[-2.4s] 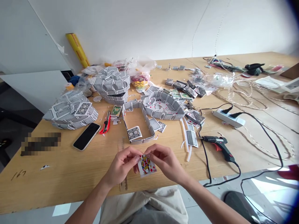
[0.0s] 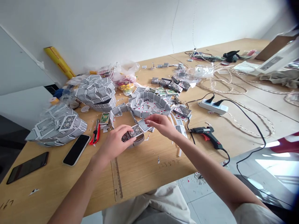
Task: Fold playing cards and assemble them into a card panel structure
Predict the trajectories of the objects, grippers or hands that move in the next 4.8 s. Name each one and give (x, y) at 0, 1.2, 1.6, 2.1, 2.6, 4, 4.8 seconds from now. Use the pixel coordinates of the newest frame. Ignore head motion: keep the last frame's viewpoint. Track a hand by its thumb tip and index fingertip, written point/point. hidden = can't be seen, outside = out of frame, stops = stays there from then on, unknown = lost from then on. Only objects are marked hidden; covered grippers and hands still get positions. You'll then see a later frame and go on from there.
folded queen playing card: (128, 136) (130, 138) (131, 138) (124, 139) (124, 142) (128, 141) (131, 137)
folded black-backed playing card: (137, 131) (138, 133) (139, 133) (137, 134) (134, 138) (133, 136) (135, 134)
left hand: (135, 137)/(134, 133) (135, 138)/(138, 133) (136, 139)/(139, 134) (126, 142)/(127, 133) (128, 143)/(129, 136) (131, 139)/(131, 141) (134, 134)/(135, 139)
right hand: (145, 123)/(145, 123) (139, 130)/(143, 132) (140, 133)/(143, 133) (136, 137)/(137, 133) (133, 141)/(128, 135) (134, 142)/(129, 133) (133, 138)/(129, 132)

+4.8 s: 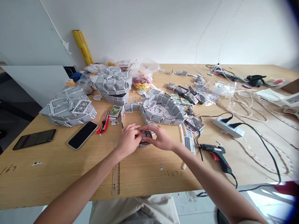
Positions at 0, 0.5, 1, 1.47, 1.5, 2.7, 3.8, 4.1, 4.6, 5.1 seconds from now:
folded queen playing card: (139, 136) (138, 136) (138, 137) (130, 136) stops
left hand: (142, 134)/(142, 139) (143, 135)/(141, 138) (143, 137)/(141, 138) (134, 141)/(132, 130) (134, 141)/(132, 130) (135, 144)/(135, 132) (136, 145)/(134, 139) stops
right hand: (142, 137)/(139, 130) (139, 131)/(137, 128) (140, 130)/(138, 130) (133, 132)/(137, 134) (133, 132)/(137, 135) (140, 145)/(137, 137) (140, 145)/(144, 141) stops

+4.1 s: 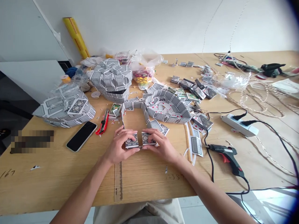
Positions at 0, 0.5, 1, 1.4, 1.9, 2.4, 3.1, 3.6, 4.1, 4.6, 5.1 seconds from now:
folded queen playing card: (132, 141) (132, 140) (132, 141) (132, 141) (132, 140) (131, 138) (123, 125) (112, 122) (113, 125) (116, 127) (117, 122)
folded black-backed playing card: (149, 139) (148, 139) (148, 139) (148, 139) (148, 139) (149, 139) (149, 140) (150, 142) (151, 146) (152, 150) (153, 155)
rectangular wall frame of playing cards: (136, 122) (136, 122) (136, 122) (136, 122) (136, 122) (136, 122) (136, 122) (136, 122) (137, 125) (139, 135) (139, 137)
left hand: (138, 148)/(135, 142) (138, 147)/(135, 141) (138, 147)/(135, 141) (138, 147)/(135, 141) (135, 149)/(133, 139) (127, 146)/(127, 138) (120, 134)/(119, 127) (113, 126)/(112, 122) (113, 127)/(114, 123) (116, 130)/(115, 123) (117, 125)/(116, 117)
right hand: (143, 148)/(148, 146) (143, 149)/(148, 145) (143, 148)/(148, 145) (143, 148)/(147, 144) (143, 149)/(146, 143) (143, 150)/(146, 140) (143, 150)/(144, 138) (145, 152)/(144, 139) (133, 155)/(133, 152) (132, 166)/(135, 165) (146, 163)/(145, 151)

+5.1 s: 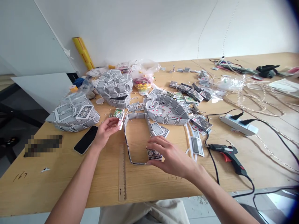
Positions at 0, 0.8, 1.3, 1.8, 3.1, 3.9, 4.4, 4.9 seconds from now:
folded queen playing card: (121, 124) (126, 122) (129, 126) stops
folded black-backed playing card: (155, 154) (154, 153) (154, 153) (154, 152) (151, 121) (150, 121) (146, 123) (145, 127)
left hand: (120, 126)/(119, 120) (125, 131)/(124, 122) (127, 132)/(127, 127) (125, 129)/(125, 127) (125, 132)/(126, 130) (124, 131)/(125, 130) (124, 131)/(125, 129) (126, 131)/(128, 127)
right hand: (148, 162)/(146, 150) (155, 162)/(148, 150) (157, 161)/(149, 151) (156, 159)/(150, 147) (153, 128)/(151, 118) (153, 130)/(151, 119) (148, 131)/(147, 125) (146, 131)/(147, 128)

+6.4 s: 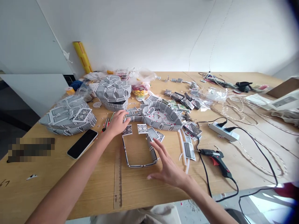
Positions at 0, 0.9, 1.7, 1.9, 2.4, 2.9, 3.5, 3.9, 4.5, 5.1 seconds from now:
flat black-backed playing card: (82, 114) (82, 114) (82, 114) (82, 114) (82, 114) (82, 114) (76, 116) (124, 189) (134, 187) (133, 186)
left hand: (129, 119)/(129, 116) (139, 117)/(140, 116) (124, 115)/(126, 114) (119, 123)/(122, 119) (103, 125)/(107, 123) (84, 121)/(83, 117) (79, 119)/(76, 117) (111, 195)/(120, 186) (122, 208)/(123, 180) (128, 208)/(127, 187)
right hand: (148, 177)/(151, 141) (143, 164)/(145, 143) (144, 165)/(145, 146) (131, 169)/(130, 160) (132, 163)/(130, 165) (132, 168)/(124, 164) (133, 192)/(126, 194) (134, 181)/(128, 176) (131, 183)/(128, 180) (132, 184)/(128, 181)

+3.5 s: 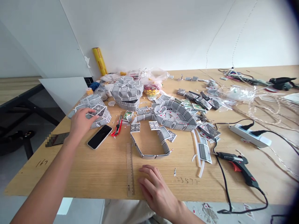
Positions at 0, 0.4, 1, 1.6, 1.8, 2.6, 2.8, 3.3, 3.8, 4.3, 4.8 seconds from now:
flat black-backed playing card: (96, 112) (137, 179) (145, 180) stops
left hand: (99, 114)/(96, 113) (125, 182)/(133, 176) (134, 197)/(135, 172) (139, 198)/(139, 179) (140, 198)/(139, 179) (140, 199)/(139, 179) (139, 198)/(139, 179) stops
right hand: (145, 184)/(138, 184) (146, 173)/(140, 169) (143, 176)/(139, 173) (143, 177)/(139, 174) stops

